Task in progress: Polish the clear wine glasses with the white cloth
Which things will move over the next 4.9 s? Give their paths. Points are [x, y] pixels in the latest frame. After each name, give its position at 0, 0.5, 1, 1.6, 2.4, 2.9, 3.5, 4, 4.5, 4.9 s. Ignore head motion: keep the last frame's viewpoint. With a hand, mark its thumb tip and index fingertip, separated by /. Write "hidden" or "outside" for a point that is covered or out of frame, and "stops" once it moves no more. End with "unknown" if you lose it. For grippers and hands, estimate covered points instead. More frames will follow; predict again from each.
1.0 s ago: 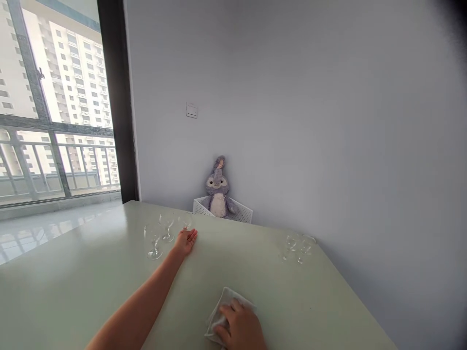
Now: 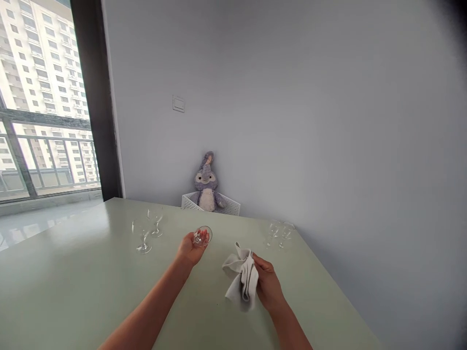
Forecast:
white cloth: [242, 276] [242, 260] [230, 242] [217, 239] [223, 240] [223, 247] [221, 245] [222, 246] [221, 248] [238, 245]
clear wine glass: [202, 236] [203, 227] [209, 223] [212, 224] [218, 220] [217, 222] [219, 222] [214, 223] [213, 227] [229, 227]
left hand: [199, 235]/[198, 230] [199, 227]/[197, 222] [201, 221]/[199, 218] [209, 216]/[210, 212] [216, 222]/[222, 213] [212, 218]/[220, 217] [214, 222]/[222, 216] [207, 217]/[219, 215] [207, 220]/[214, 212] [218, 234]/[226, 223]
right hand: [249, 260]/[247, 269] [249, 238]/[248, 243] [240, 222]/[242, 231] [212, 246]/[209, 247] [228, 232]/[221, 248] [223, 239]/[218, 252] [228, 234]/[222, 248] [219, 243]/[212, 253] [215, 252]/[213, 261] [238, 238]/[237, 255]

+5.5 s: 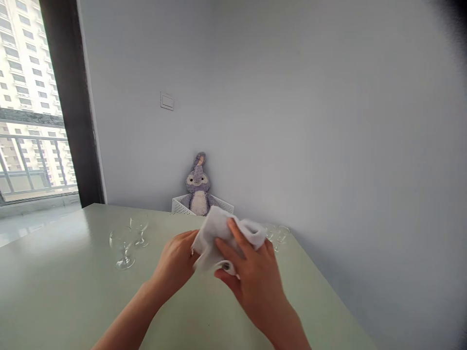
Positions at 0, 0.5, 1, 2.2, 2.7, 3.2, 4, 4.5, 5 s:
white cloth: [221, 236] [248, 232] [214, 241] [186, 306] [186, 306] [182, 301] [204, 278] [215, 290] [223, 288]
clear wine glass: [215, 249] [236, 244] [210, 220] [281, 249] [276, 251] [269, 254] stops
clear wine glass: [122, 249] [122, 249] [122, 249] [122, 249] [122, 249] [123, 246] [196, 260] [218, 271] [221, 270]
left hand: [202, 248]/[206, 246] [221, 252]/[227, 239] [201, 234]/[202, 218] [186, 252]/[177, 234] [122, 264]/[104, 263] [136, 249]/[120, 245] [195, 266]/[196, 248] [206, 273]/[215, 261] [213, 281]/[217, 265]
right hand: [224, 265]/[223, 240] [260, 231]/[250, 224] [211, 254]/[204, 262] [273, 255]/[272, 256] unknown

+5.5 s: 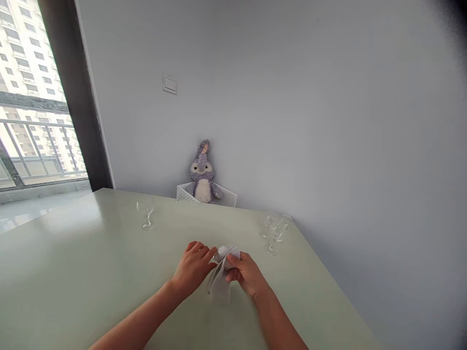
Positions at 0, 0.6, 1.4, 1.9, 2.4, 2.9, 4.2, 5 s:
white cloth: [223, 269] [224, 268] [221, 254] [227, 250] [219, 257] [221, 260] [216, 307] [207, 301]
clear wine glass: [221, 256] [220, 259] [216, 260] [222, 250] [214, 255] [205, 249] [305, 253] [285, 240]
left hand: [216, 263]/[218, 253] [217, 269]/[215, 267] [214, 272]/[213, 279] [215, 261]/[218, 253] [212, 256]/[216, 244] [205, 247]/[203, 234] [224, 294]/[231, 278] [212, 257]/[216, 254]
right hand: [227, 257]/[222, 260] [229, 270]/[221, 268] [223, 255]/[218, 254] [232, 250]/[223, 248] [216, 261]/[214, 262] [230, 250]/[225, 256] [294, 255]/[292, 258] [292, 248]/[294, 247]

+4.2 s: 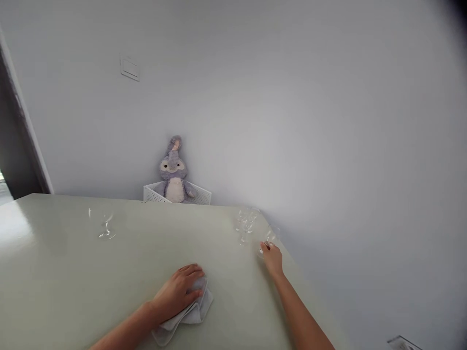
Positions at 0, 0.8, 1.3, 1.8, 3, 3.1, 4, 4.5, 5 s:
white cloth: [191, 307] [181, 304] [175, 309] [182, 293] [186, 241] [192, 241] [215, 243] [223, 257] [223, 271]
clear wine glass: [270, 240] [253, 231] stops
clear wine glass: [102, 223] [102, 223] [102, 223] [99, 222] [184, 225] [189, 230] [208, 230] [215, 247] [212, 257]
left hand: [199, 293]/[206, 276] [186, 259]/[190, 255] [103, 247]/[87, 248] [115, 226]/[105, 221] [182, 234]/[184, 234] [183, 237]/[187, 234] [199, 245]/[201, 230] [205, 256]/[207, 257] [204, 264]/[205, 276]
right hand: [262, 243]/[260, 247] [261, 238]/[262, 237] [187, 280]/[177, 281] [167, 327]/[160, 329] [190, 246]/[185, 233] [190, 252]/[187, 244] [216, 246]/[215, 263] [225, 264]/[227, 281] [231, 277]/[232, 297]

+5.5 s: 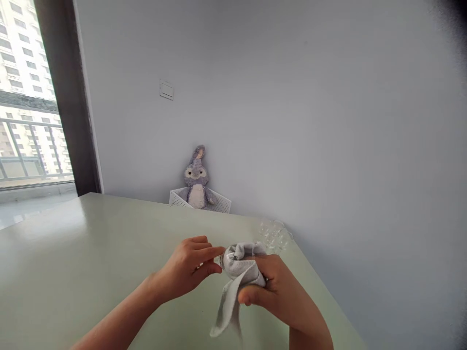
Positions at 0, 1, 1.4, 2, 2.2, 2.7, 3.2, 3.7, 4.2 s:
white cloth: [238, 277] [244, 248] [241, 242] [205, 280] [207, 289] [208, 283] [199, 308] [191, 334] [191, 334]
clear wine glass: [233, 262] [228, 241] [232, 250] [218, 234] [203, 235] [213, 250] [213, 251] [224, 254] [277, 254]
left hand: [220, 266]/[226, 257] [216, 252]/[206, 269] [223, 262]/[222, 257] [211, 249]/[207, 253] [213, 244]/[205, 221] [213, 248]/[204, 234] [217, 256]/[203, 234] [223, 260]/[217, 234] [208, 252]/[201, 234]
right hand: [238, 294]/[249, 298] [253, 272]/[242, 247] [256, 229]/[240, 228] [221, 256]/[204, 260] [215, 248]/[201, 264] [211, 249]/[206, 254] unknown

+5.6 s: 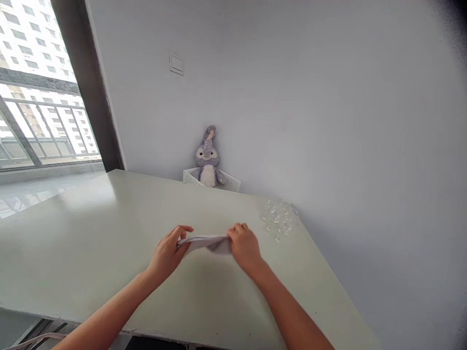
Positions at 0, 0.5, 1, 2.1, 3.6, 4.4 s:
white cloth: [208, 243] [211, 256] [236, 234] [99, 213] [213, 272] [210, 279]
left hand: [186, 242]/[186, 244] [206, 254]/[214, 243] [238, 255]/[241, 239] [120, 215]/[113, 211] [200, 274]/[197, 280] [174, 306]/[185, 301]
right hand: [233, 240]/[227, 241] [249, 254]/[245, 255] [246, 256]/[246, 264] [248, 256]/[247, 265] [241, 252]/[235, 254] [248, 273]/[242, 272]

